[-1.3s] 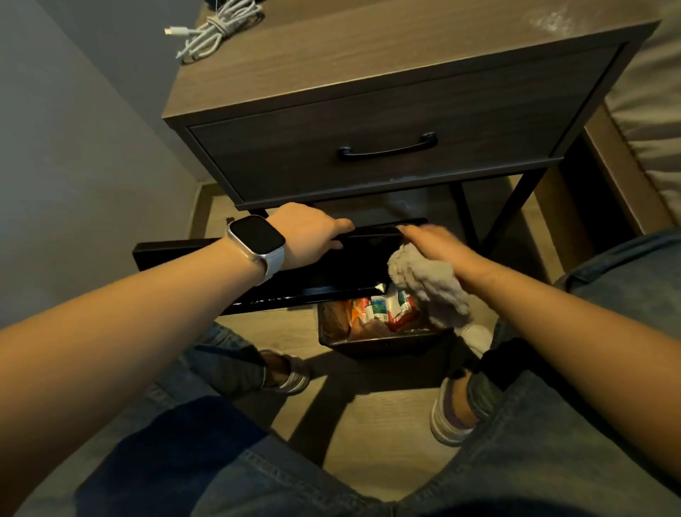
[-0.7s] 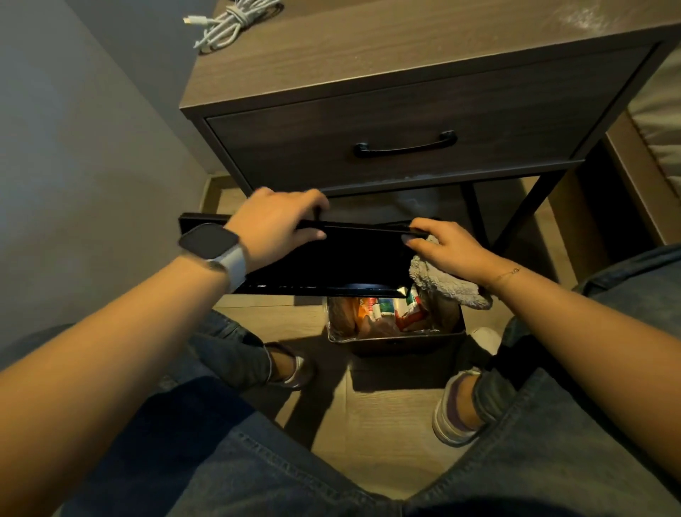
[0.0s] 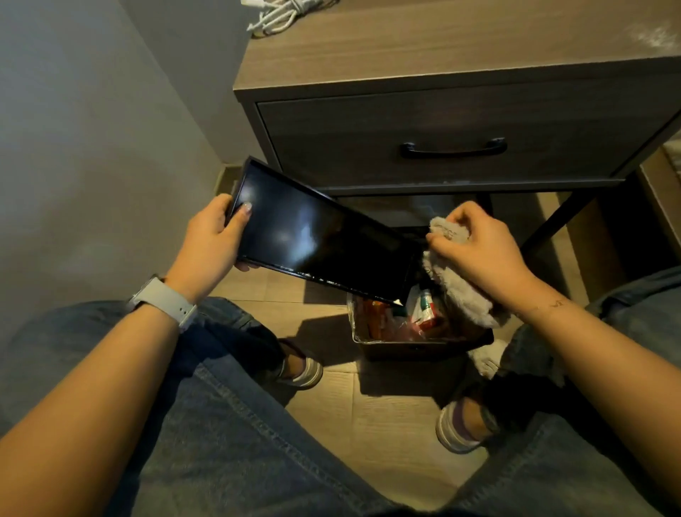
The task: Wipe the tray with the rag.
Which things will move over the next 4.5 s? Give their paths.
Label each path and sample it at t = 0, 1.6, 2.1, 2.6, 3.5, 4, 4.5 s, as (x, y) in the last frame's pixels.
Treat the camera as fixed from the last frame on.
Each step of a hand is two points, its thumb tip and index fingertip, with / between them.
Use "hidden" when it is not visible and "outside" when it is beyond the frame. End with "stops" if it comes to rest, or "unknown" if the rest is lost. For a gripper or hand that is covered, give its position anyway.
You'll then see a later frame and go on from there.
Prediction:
black rectangular tray: (325, 237) hidden (353, 286) (333, 254) (368, 328) (357, 309) (346, 288)
light grey rag: (458, 279) hidden (467, 318) (360, 314) (450, 344) (454, 335) (458, 324)

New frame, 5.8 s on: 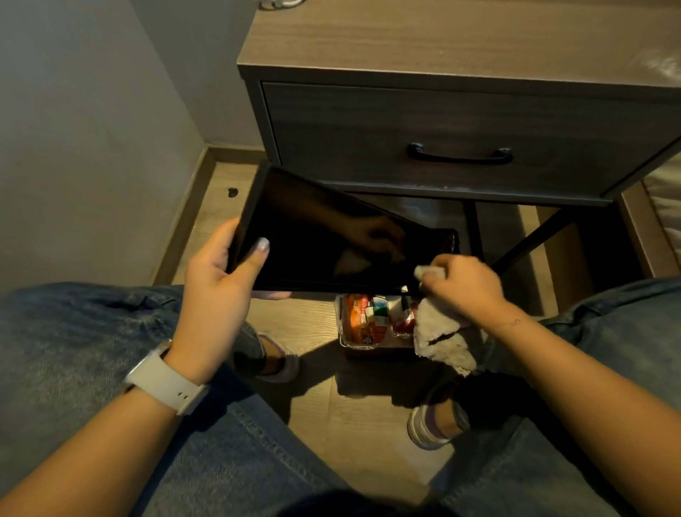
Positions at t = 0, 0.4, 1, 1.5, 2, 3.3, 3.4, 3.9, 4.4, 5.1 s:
black rectangular tray: (335, 240) (330, 246) (310, 337) (326, 289) (311, 262) (331, 277) (333, 286) (334, 311) (329, 290) (398, 41)
light grey rag: (442, 328) (460, 303) (463, 319) (491, 321) (477, 328) (471, 291) (441, 299) (444, 301) (523, 278) (669, 154)
left hand: (264, 240)/(273, 219) (242, 247)/(240, 226) (434, 244)/(408, 224) (404, 253)/(399, 229) (333, 307)/(391, 279) (402, 223)/(399, 202) (407, 228)/(407, 210) (402, 244)/(400, 225) (411, 213)/(423, 192) (490, 230)/(547, 47)
right hand: (424, 270)/(430, 269) (436, 237)/(438, 261) (426, 242)/(433, 272) (451, 253)/(456, 277) (456, 258)/(457, 275) (457, 244)/(475, 234) (426, 252)/(436, 244) (447, 254)/(460, 242) (481, 206)/(472, 172) outside/(663, 7)

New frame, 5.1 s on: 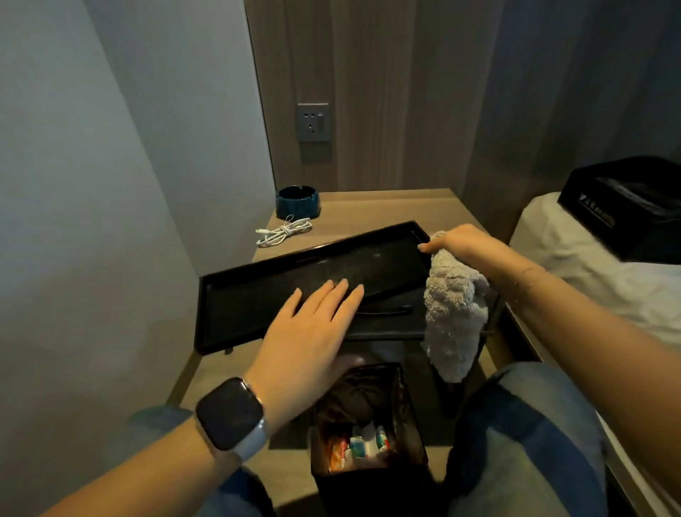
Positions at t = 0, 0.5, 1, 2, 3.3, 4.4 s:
black rectangular tray: (314, 277) (334, 344) outside (338, 507) (313, 448) (315, 447)
light grey rag: (454, 309) (421, 323) (349, 421) (349, 397) (395, 388) (389, 390)
left hand: (359, 353)/(360, 283) (340, 340)/(328, 324) (307, 397)/(317, 422) (332, 430)/(331, 462) (291, 460)/(296, 448) (305, 457)/(304, 452)
right hand: (417, 246)/(427, 253) (433, 265)/(417, 281) (300, 479)/(300, 444) (347, 401)/(339, 387) (374, 369)/(374, 361) (383, 360)/(381, 356)

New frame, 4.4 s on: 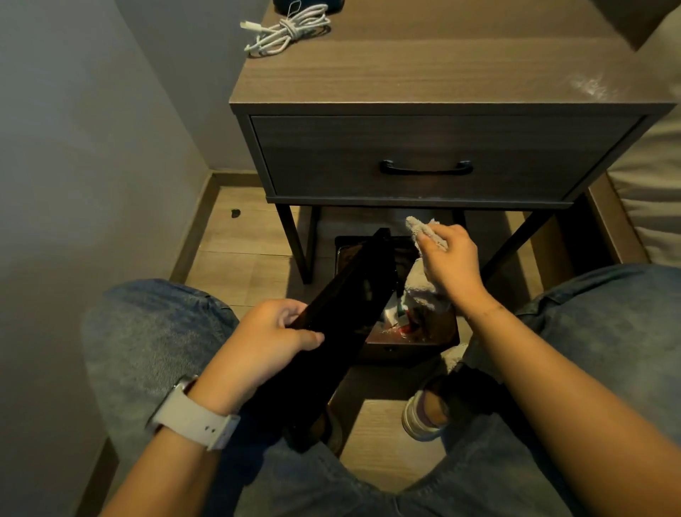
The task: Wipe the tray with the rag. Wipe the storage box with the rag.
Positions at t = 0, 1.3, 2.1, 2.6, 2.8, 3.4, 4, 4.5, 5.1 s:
black rectangular tray: (335, 330) (355, 328) (380, 185) outside outside outside outside outside outside
light grey rag: (424, 267) (392, 292) (483, 212) (617, 44) (613, 51) (547, 101) (469, 99) (478, 76) (478, 76)
left hand: (324, 342)/(322, 333) (348, 325)/(347, 321) (363, 210)/(392, 169) outside outside (443, 28)/(446, 13) outside outside outside
right hand: (421, 232)/(417, 227) (382, 271)/(376, 268) (493, 144)/(480, 172) outside outside (545, 50)/(544, 37) (457, 26)/(452, 19) outside outside

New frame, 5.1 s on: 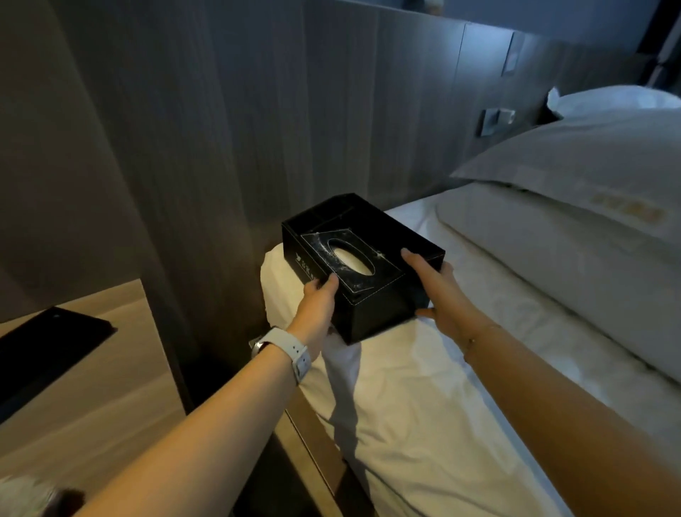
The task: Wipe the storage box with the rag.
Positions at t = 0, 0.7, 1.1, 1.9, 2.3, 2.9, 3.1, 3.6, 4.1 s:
light grey rag: (27, 498) (27, 498) (27, 498) (27, 498) outside outside outside outside outside
black leather storage box: (360, 264) (316, 267) outside hidden hidden hidden hidden outside outside
left hand: (336, 277)/(324, 279) (280, 294)/(251, 280) outside unknown
right hand: (405, 256)/(418, 263) (398, 260)/(416, 265) (105, 325)/(194, 297) unknown

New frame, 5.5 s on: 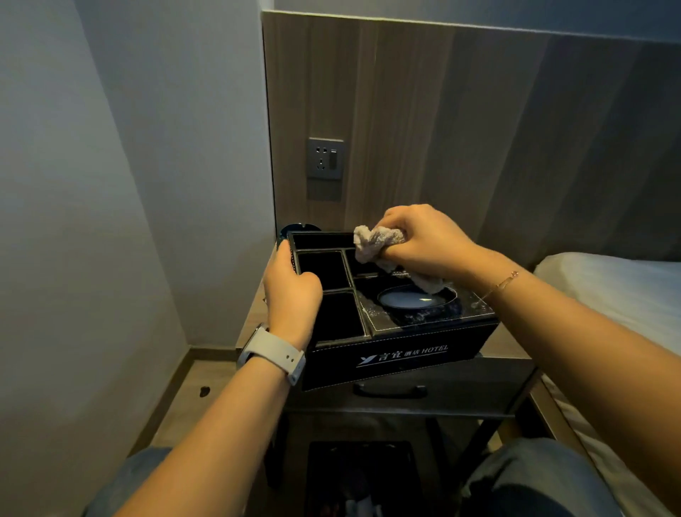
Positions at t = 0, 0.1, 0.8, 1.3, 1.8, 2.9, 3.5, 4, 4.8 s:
light grey rag: (381, 245) (414, 237) (408, 251) (414, 265) (402, 315) (382, 269) (459, 315) (447, 249) (471, 252)
black leather storage box: (388, 309) (406, 307) (427, 302) (429, 305) (422, 295) (431, 302) (432, 299) (436, 299) (428, 302)
left hand: (305, 279)/(307, 239) (324, 277)/(320, 235) (353, 263)/(368, 242) (354, 254)/(351, 224) (385, 259)/(390, 244) (351, 255)/(349, 245) (350, 256)/(347, 245) (395, 268)/(388, 248) (393, 270)/(387, 250)
right hand: (382, 255)/(375, 253) (410, 244)/(405, 243) (403, 262)/(417, 271) (420, 277)/(426, 279) (418, 324)/(416, 329) (388, 272)/(395, 280) (395, 341)/(394, 330) (456, 248)/(441, 247) (409, 274)/(404, 278)

